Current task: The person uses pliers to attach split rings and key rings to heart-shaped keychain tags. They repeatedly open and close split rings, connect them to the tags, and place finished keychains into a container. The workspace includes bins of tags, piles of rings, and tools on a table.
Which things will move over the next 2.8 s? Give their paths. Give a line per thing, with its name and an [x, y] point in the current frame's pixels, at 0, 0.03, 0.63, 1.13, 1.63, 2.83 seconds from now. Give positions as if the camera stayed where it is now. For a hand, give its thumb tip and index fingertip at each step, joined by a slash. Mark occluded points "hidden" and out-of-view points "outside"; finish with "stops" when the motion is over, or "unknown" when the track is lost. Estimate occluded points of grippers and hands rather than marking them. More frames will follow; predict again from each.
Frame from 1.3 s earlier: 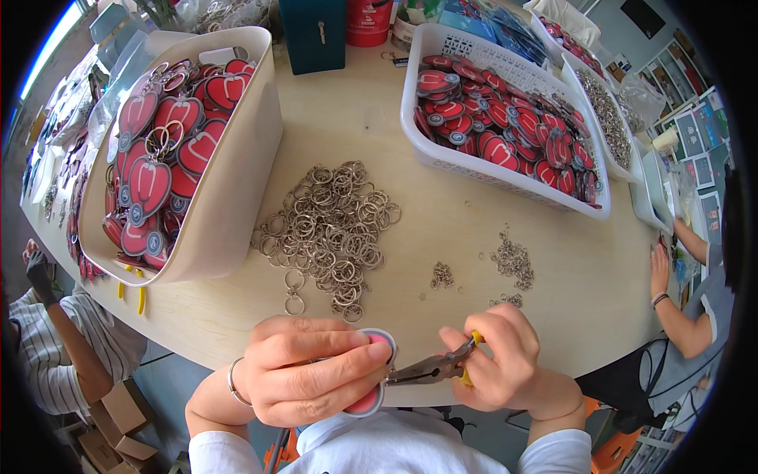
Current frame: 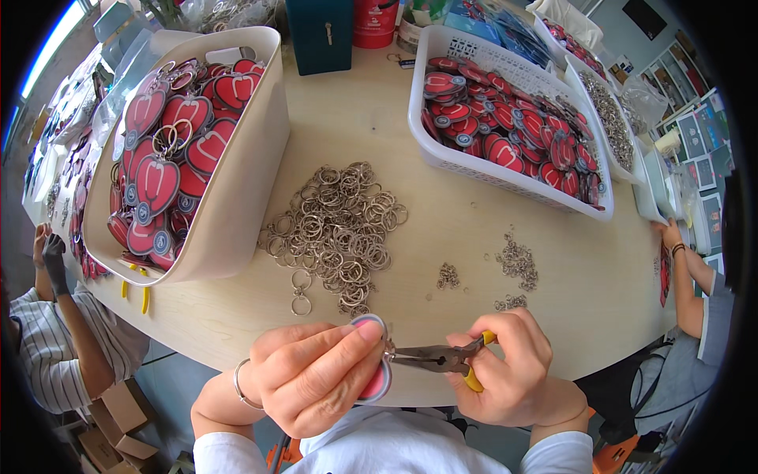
yellow-handled pliers: [448, 359] [448, 359] [447, 357] [461, 348] [448, 356] [444, 354]
left hand: [365, 340]/[369, 342] [365, 339]/[369, 342] [365, 334]/[367, 340] [372, 356]/[386, 329] [358, 354]/[372, 337] [355, 344]/[371, 342]
right hand: [453, 365]/[464, 349] [452, 365]/[464, 349] [454, 365]/[467, 355] [480, 347]/[491, 344] [469, 349]/[481, 352] [473, 345]/[488, 350]

